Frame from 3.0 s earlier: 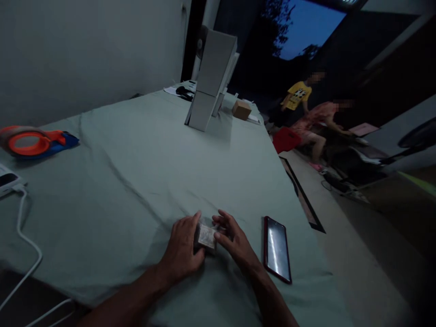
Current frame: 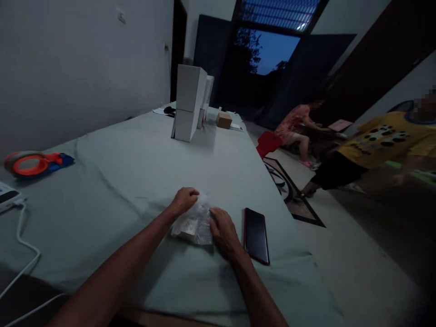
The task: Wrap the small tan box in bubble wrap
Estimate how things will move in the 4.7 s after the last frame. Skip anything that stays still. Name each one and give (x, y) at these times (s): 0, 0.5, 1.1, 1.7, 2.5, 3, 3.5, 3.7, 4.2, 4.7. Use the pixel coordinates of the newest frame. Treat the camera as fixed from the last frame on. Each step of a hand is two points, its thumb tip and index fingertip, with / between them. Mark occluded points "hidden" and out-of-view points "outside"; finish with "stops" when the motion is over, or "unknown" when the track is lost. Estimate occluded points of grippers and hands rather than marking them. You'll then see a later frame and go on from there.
small tan box: (189, 228) (189, 228) (189, 228) (189, 228) (189, 228) (189, 228) (224, 216) (230, 223) stops
bubble wrap sheet: (195, 222) (196, 221) (195, 218) (186, 231) (190, 230) (181, 229) stops
left hand: (193, 197)/(198, 195) (190, 200)/(188, 186) (187, 207)/(197, 200) (177, 264)/(180, 270) (194, 269)/(197, 267) (190, 270)/(198, 260) (191, 273)/(197, 262) (192, 271)/(196, 262) (184, 257)/(192, 248) (184, 243)/(186, 222)
right hand: (211, 220)/(206, 211) (212, 218)/(208, 210) (212, 224)/(207, 215) (209, 225)/(208, 215) (209, 218)/(207, 204) (206, 228)/(202, 213) (225, 222)/(225, 209) (233, 226)/(233, 213) (200, 241)/(193, 230) (202, 242)/(194, 226)

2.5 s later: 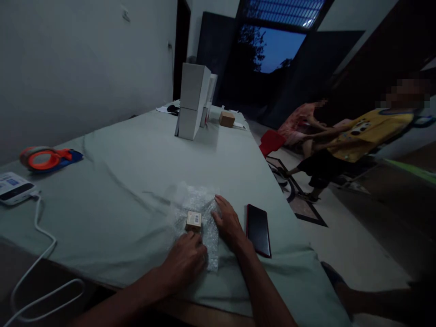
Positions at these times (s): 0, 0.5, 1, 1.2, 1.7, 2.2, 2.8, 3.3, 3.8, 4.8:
small tan box: (193, 222) (193, 222) (228, 210) (233, 217) (233, 216) (233, 216) (232, 215) (196, 217) (192, 220) (191, 222)
left hand: (199, 259)/(201, 257) (195, 260)/(202, 251) (196, 262)/(201, 252) (197, 261)/(201, 252) (190, 247)/(197, 239) (189, 235)/(191, 216) (202, 266)/(203, 239) (200, 265)/(202, 244) (180, 250)/(183, 241) (168, 249)/(173, 248)
right hand: (212, 212)/(211, 199) (210, 221)/(206, 207) (228, 216)/(228, 203) (236, 220)/(236, 208) (204, 234)/(197, 223) (206, 234)/(198, 220) (235, 221)/(234, 207) (200, 224)/(197, 208) (197, 229)/(192, 210) (195, 233)/(193, 210)

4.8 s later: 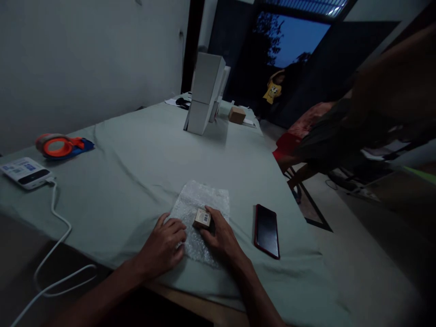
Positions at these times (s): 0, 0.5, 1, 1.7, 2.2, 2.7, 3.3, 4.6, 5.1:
bubble wrap sheet: (199, 221) (196, 219) (200, 210) (205, 200) (205, 203) (206, 205) (206, 207) (202, 207) (211, 206)
left hand: (179, 243)/(184, 243) (177, 244)/(183, 247) (190, 245)/(200, 228) (198, 213)/(199, 214) (200, 216)/(200, 218) (199, 218)/(201, 220) (199, 218)/(200, 220) (181, 213)/(174, 207) (196, 214)/(193, 214)
right hand: (205, 230)/(204, 207) (211, 247)/(208, 225) (216, 237)/(213, 238) (213, 218)/(215, 223) (212, 222)/(216, 228) (212, 223)/(215, 228) (216, 220)/(215, 219) (202, 232)/(195, 219) (201, 233)/(197, 222)

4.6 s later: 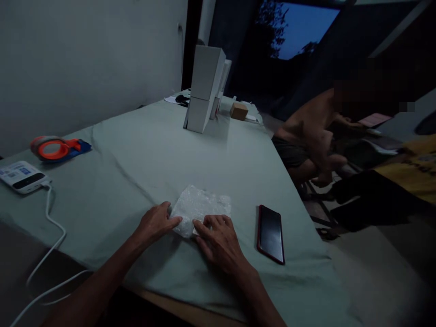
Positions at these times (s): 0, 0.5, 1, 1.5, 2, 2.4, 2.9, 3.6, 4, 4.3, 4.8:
small tan box: (196, 231) (198, 228) (205, 230) (206, 235) (207, 233) (206, 230) (202, 228) (203, 231) (202, 230) (200, 232) (199, 239)
bubble wrap sheet: (200, 211) (207, 211) (210, 212) (212, 218) (207, 214) (204, 212) (203, 211) (203, 220) (204, 218) (203, 224) (200, 240)
left hand: (179, 217)/(173, 210) (194, 218)/(191, 218) (196, 230)/(201, 233) (199, 233)/(205, 232) (199, 234)/(206, 229) (200, 232)/(208, 213) (199, 226)/(201, 209) (198, 232)/(205, 214) (200, 232)/(207, 222) (196, 229)/(196, 210) (195, 234)/(201, 227)
right hand: (200, 237)/(193, 223) (200, 237)/(195, 226) (221, 227)/(216, 222) (220, 234)/(232, 216) (214, 223)/(223, 206) (209, 222)/(215, 209) (204, 241)/(202, 211) (214, 213)/(216, 209) (205, 209)/(206, 204) (208, 221)/(209, 222) (212, 253)/(203, 236)

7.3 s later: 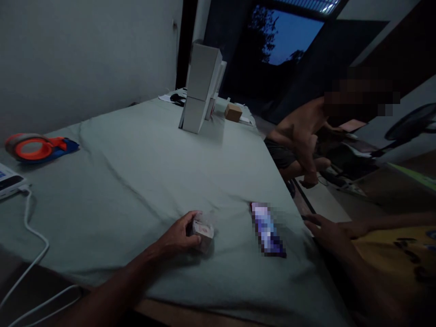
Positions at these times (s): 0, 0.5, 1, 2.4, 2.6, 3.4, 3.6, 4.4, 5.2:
bubble wrap sheet: (203, 230) (204, 230) (200, 234) (197, 229) (197, 229) (194, 226) (194, 226) (200, 232) (203, 226)
left hand: (201, 240)/(205, 217) (203, 240)/(202, 211) (199, 234)/(199, 211) (197, 233)/(200, 221) (199, 233)/(203, 221) (199, 233)/(203, 226) (200, 233)/(202, 226) (196, 234)/(200, 226) (198, 234)/(202, 229)
right hand: (307, 217)/(303, 219) (212, 221)/(210, 213) (208, 225)/(204, 228) (210, 229)/(205, 232) (209, 231)/(202, 230) (209, 234)/(198, 228) (209, 235)/(197, 229) (227, 228)/(221, 222) (207, 210)/(206, 207)

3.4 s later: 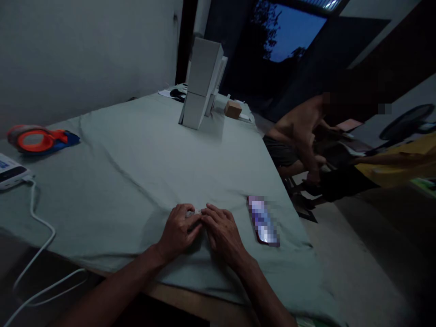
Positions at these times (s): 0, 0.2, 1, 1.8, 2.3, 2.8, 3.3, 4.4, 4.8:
small tan box: (196, 219) (196, 219) (201, 223) (203, 219) (202, 220) (202, 222) (203, 221) (204, 217) (202, 221)
bubble wrap sheet: (194, 216) (195, 216) (200, 222) (203, 217) (202, 218) (202, 220) (203, 219) (205, 212) (205, 217)
left hand: (200, 223)/(203, 217) (200, 223)/(202, 217) (197, 224)/(200, 217) (198, 224)/(202, 219) (200, 223)/(204, 219) (199, 223)/(204, 214) (199, 225)/(203, 217) (194, 226)/(203, 204) (195, 218)/(197, 202)
right hand: (208, 224)/(198, 218) (209, 225)/(197, 220) (226, 219)/(220, 213) (207, 203)/(206, 200) (207, 213)/(203, 215) (209, 227)/(201, 215) (209, 226)/(204, 221) (209, 196)/(207, 199) (215, 182)/(214, 187)

